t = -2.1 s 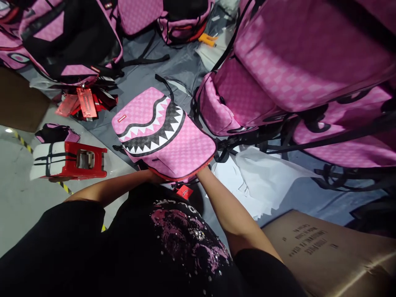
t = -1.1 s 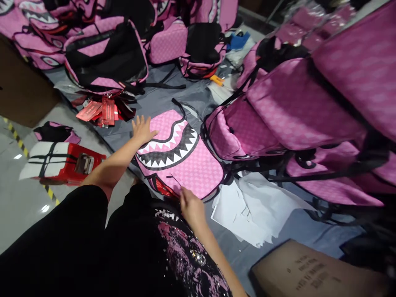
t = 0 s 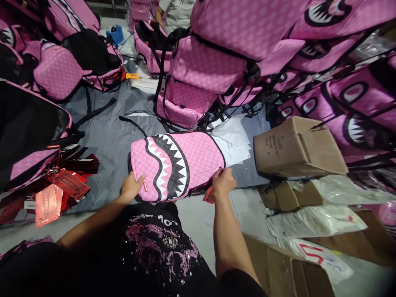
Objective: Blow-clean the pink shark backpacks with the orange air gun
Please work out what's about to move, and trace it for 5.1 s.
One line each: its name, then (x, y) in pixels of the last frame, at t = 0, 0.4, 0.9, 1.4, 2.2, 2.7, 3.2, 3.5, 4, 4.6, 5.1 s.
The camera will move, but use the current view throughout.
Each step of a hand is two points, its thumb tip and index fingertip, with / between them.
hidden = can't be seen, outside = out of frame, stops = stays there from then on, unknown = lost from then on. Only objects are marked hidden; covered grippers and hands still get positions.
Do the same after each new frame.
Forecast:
pink shark-mouth backpack: (176, 167) (174, 165) (177, 170) (166, 157) (134, 157) (138, 180) (134, 145) (134, 140) (116, 143) (129, 153) (132, 150)
left hand: (142, 175)/(137, 175) (144, 175)/(138, 175) (144, 175)/(142, 174) (176, 176)/(171, 141) (117, 137)/(113, 119) (128, 135)/(124, 148) (109, 100)/(100, 116) (106, 87)/(109, 94) (120, 110)/(122, 104) (135, 84)/(144, 89) (147, 92)/(143, 97)
right hand: (219, 170)/(220, 172) (194, 193)/(194, 193) (228, 180)/(225, 180) (208, 172)/(201, 181) (184, 113)/(186, 125) unknown

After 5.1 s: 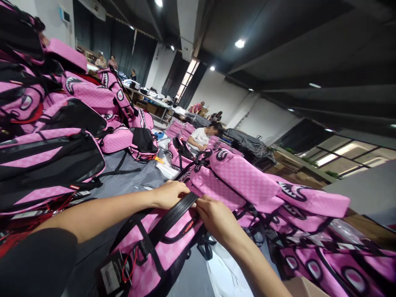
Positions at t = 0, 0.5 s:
pink shark-mouth backpack: (158, 243) (159, 253)
left hand: (189, 205)/(184, 204) (189, 206)/(185, 216)
right hand: (196, 203)/(195, 214) (198, 213)/(194, 219)

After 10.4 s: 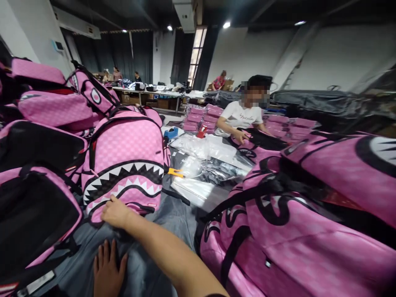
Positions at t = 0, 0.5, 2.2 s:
pink shark-mouth backpack: (126, 165) (122, 172) (122, 172)
orange air gun: (176, 172) (178, 176) (198, 150)
right hand: (107, 216)/(108, 219) (182, 180)/(183, 173) (202, 143)/(206, 138)

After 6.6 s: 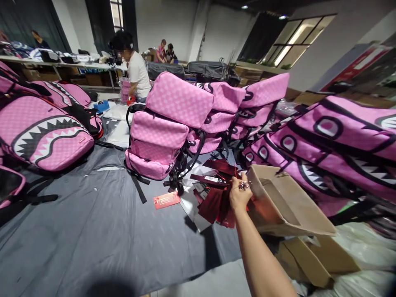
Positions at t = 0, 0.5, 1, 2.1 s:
bunch of red hang tags: (218, 194) (211, 201) hidden (230, 190)
open cardboard box: (286, 202) (286, 202) (286, 202) (307, 210)
right hand: (234, 178)/(236, 174) (224, 181)/(221, 181) unknown

